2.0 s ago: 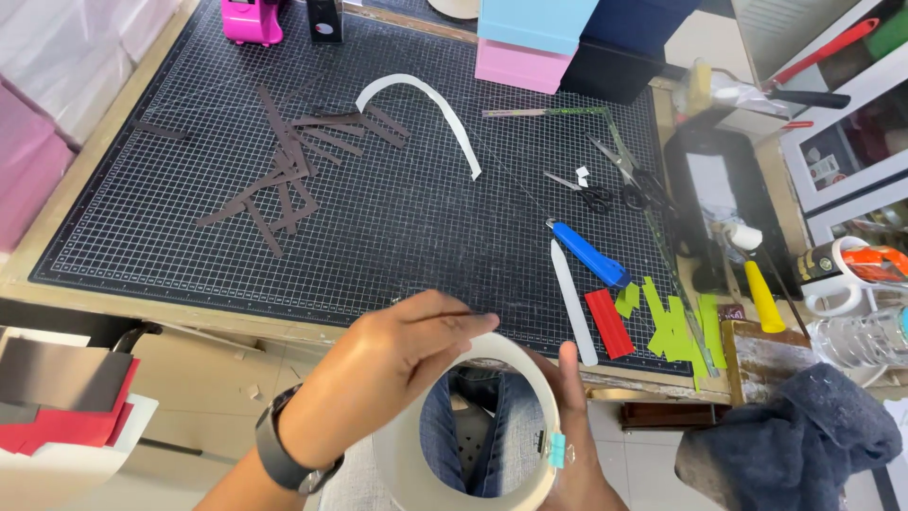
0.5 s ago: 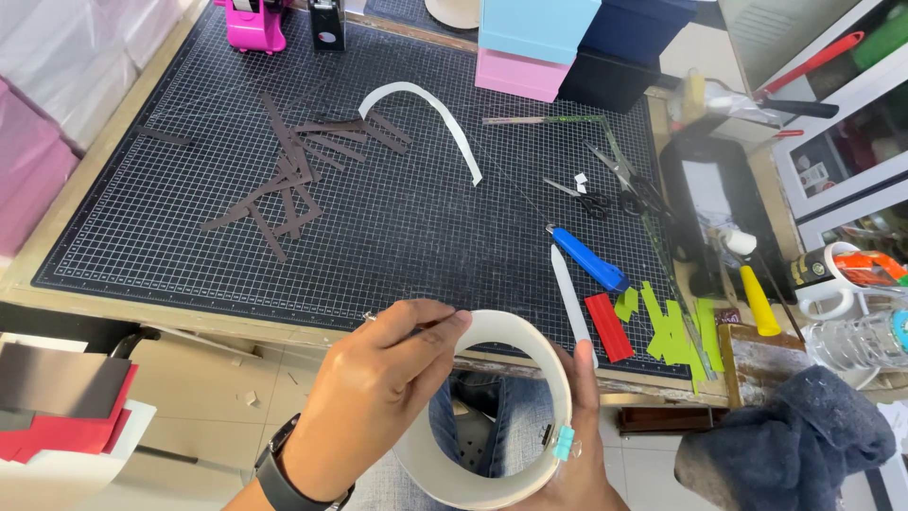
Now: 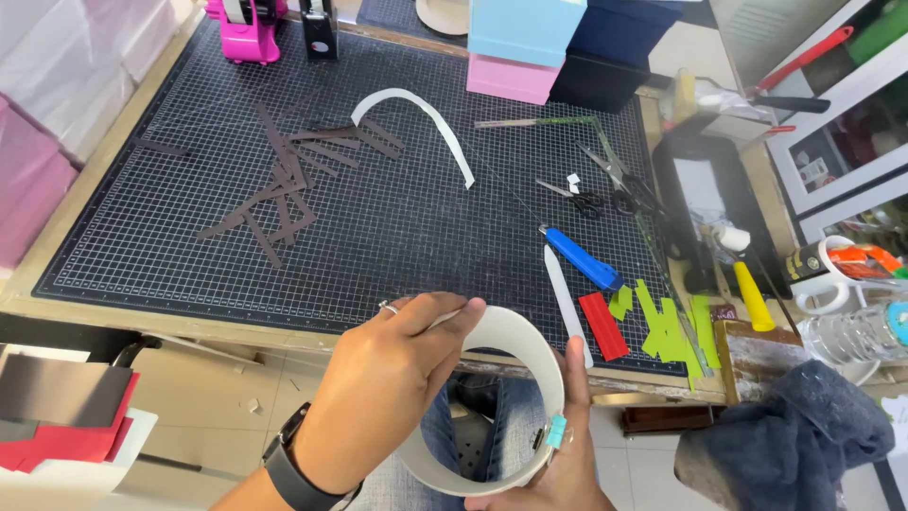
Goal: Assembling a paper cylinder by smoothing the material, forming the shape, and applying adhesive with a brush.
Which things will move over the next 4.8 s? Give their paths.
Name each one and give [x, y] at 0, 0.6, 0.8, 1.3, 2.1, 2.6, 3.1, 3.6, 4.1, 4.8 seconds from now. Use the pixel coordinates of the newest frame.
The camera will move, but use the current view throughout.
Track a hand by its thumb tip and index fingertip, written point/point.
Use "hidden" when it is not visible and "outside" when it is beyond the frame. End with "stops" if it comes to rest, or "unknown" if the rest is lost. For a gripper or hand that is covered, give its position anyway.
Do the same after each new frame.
left hand: [455, 341]/[479, 303] [451, 350]/[487, 337] [477, 329]/[498, 298] [482, 342]/[509, 323] [469, 333]/[484, 316] [456, 349]/[475, 309] [456, 348]/[468, 329] [453, 342]/[470, 312] [457, 326]/[467, 287] [455, 338]/[465, 320]
right hand: [477, 501]/[577, 340] [480, 505]/[586, 353] [476, 502]/[584, 354] [482, 477]/[585, 352] [564, 369]/[517, 332] [466, 485]/[589, 352] [464, 484]/[591, 355] [470, 477]/[595, 350] stops

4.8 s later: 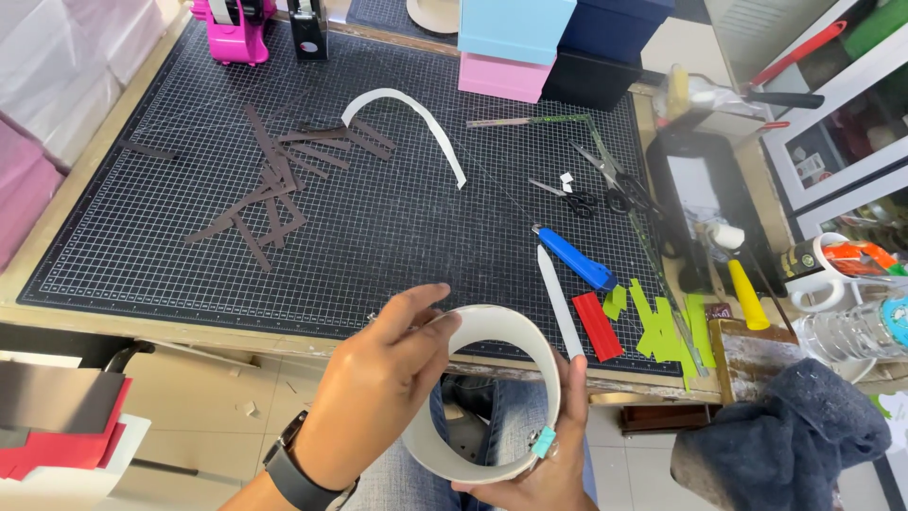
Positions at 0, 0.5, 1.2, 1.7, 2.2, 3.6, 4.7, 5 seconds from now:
cream paper cylinder with binder clips: [478, 393] [484, 390] [483, 390] [490, 386] [493, 379] [495, 373] [493, 401] [489, 404]
left hand: [443, 341]/[453, 323] [436, 335]/[451, 319] [429, 341]/[448, 328] [428, 336]/[442, 320] [436, 331]/[436, 297] [428, 331]/[439, 325] [447, 330]/[462, 317] [438, 339]/[456, 323]
right hand: [461, 482]/[586, 356] [467, 480]/[593, 356] [466, 480]/[589, 359] [467, 472]/[598, 360] [466, 464]/[594, 361] [452, 427]/[590, 360] [593, 367]/[492, 342] [591, 380]/[540, 344]

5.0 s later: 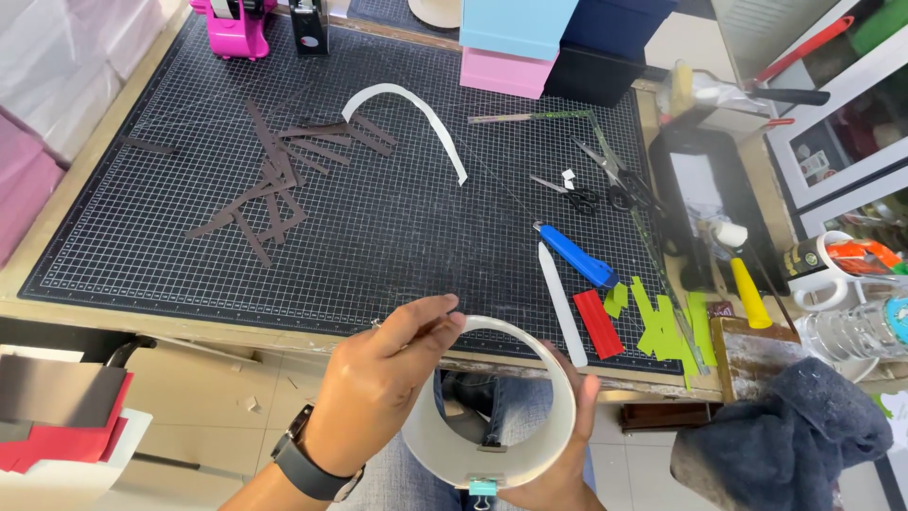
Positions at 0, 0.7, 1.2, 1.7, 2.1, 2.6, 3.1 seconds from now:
cream paper cylinder with binder clips: [488, 403] [485, 396] [483, 386] [471, 386] [419, 390] [326, 372] [377, 382]
left hand: [437, 338]/[456, 322] [424, 333]/[464, 316] [433, 346]/[470, 311] [440, 342]/[469, 307] [386, 332]/[426, 286] [311, 325]/[336, 274] [366, 332]/[416, 301]
right hand: [592, 380]/[540, 343] [463, 471]/[590, 376] [467, 474]/[582, 355] [457, 475]/[566, 348] [408, 482]/[520, 341] [320, 475]/[442, 316] [373, 472]/[477, 313]

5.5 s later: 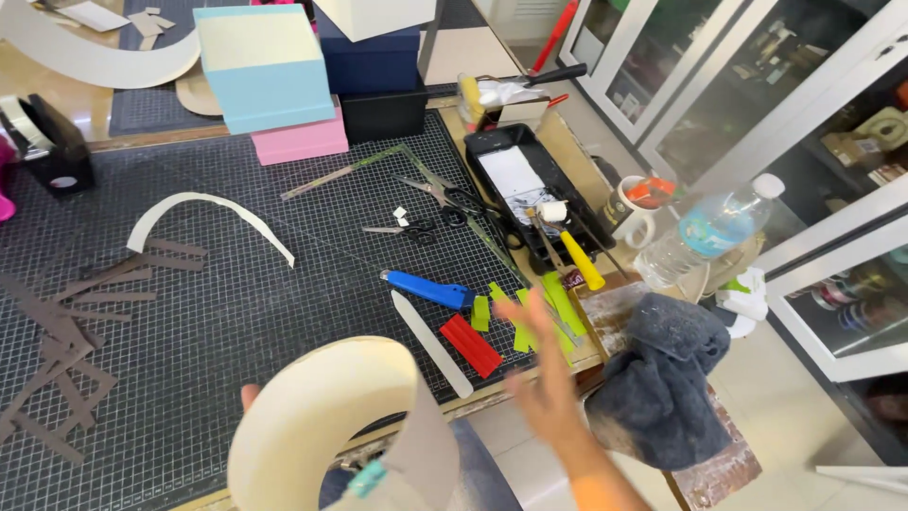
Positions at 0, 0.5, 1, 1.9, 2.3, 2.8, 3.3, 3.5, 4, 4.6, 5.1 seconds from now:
cream paper cylinder with binder clips: hidden hidden [377, 420] [405, 424] [406, 450] [408, 471] [411, 480] stops
wooden-handled glue brush: [548, 244] [551, 237] [558, 220] [433, 282] [417, 310] [415, 320] [415, 327] [414, 326] [411, 328] [411, 326] [403, 331]
right hand: [515, 375]/[525, 293] [552, 244]/[563, 241] [556, 223]/[564, 219] [458, 314]/[454, 318] [419, 362]/[448, 349] [420, 390]/[448, 361] [417, 404]/[447, 366] [412, 406]/[442, 365] [403, 405]/[436, 365] [401, 403]/[434, 369] [399, 408]/[429, 370]

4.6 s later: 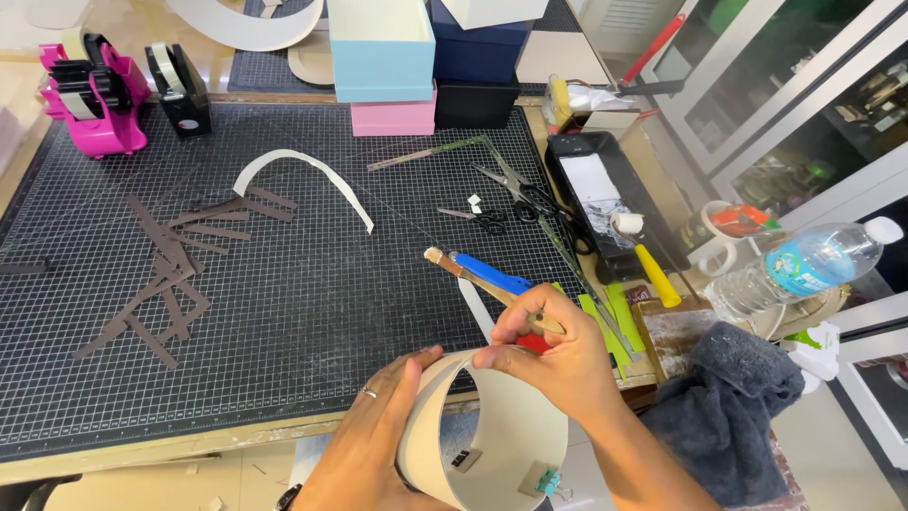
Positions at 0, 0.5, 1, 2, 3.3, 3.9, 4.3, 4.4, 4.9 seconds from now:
cream paper cylinder with binder clips: [482, 431] [485, 432] [488, 434] [493, 432] [487, 421] [481, 417] [478, 415] [477, 417] [471, 417]
wooden-handled glue brush: [495, 291] [487, 293] [487, 293] [503, 298] [519, 303] [520, 296] [524, 294] [520, 296] [522, 309]
left hand: outside/[412, 358] outside/[419, 359] outside/[421, 356] outside/[419, 352] [469, 501]/[413, 347] [467, 497]/[399, 351] [468, 492]/[395, 359] [474, 491]/[394, 362] [466, 497]/[388, 361]
right hand: [476, 359]/[511, 334] [474, 363]/[508, 333] [474, 367]/[506, 336] [501, 355]/[529, 335] [519, 357]/[545, 340] [525, 344]/[549, 339] [543, 336]/[549, 333] [540, 337]/[548, 334] [528, 347]/[536, 351]

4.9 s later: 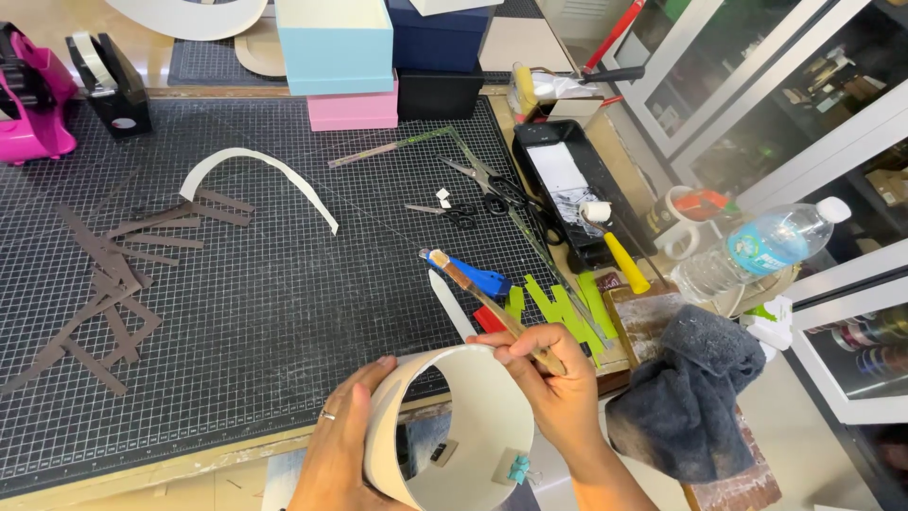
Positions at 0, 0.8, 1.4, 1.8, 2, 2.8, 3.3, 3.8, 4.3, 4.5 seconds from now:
cream paper cylinder with binder clips: [450, 430] [421, 393] [393, 356] [416, 363] [423, 367] [398, 406] [406, 412] [409, 418] stops
wooden-handled glue brush: [497, 312] [595, 200] [590, 179] [592, 202] [589, 210] [550, 365] [565, 364] [567, 371] stops
left hand: outside/[358, 379] [320, 373]/[367, 353] [293, 349]/[343, 332] [311, 337]/[360, 321] [353, 370]/[354, 319] [400, 467]/[300, 389] [406, 472]/[316, 399] [411, 479]/[318, 400] [409, 479]/[327, 405] [412, 481]/[329, 405]
right hand: [505, 352]/[513, 355] [603, 189]/[598, 185] [598, 165]/[600, 175] [602, 186]/[604, 203] [607, 195]/[607, 209] [613, 372]/[597, 376] [632, 374]/[615, 381] [629, 373]/[612, 380] stops

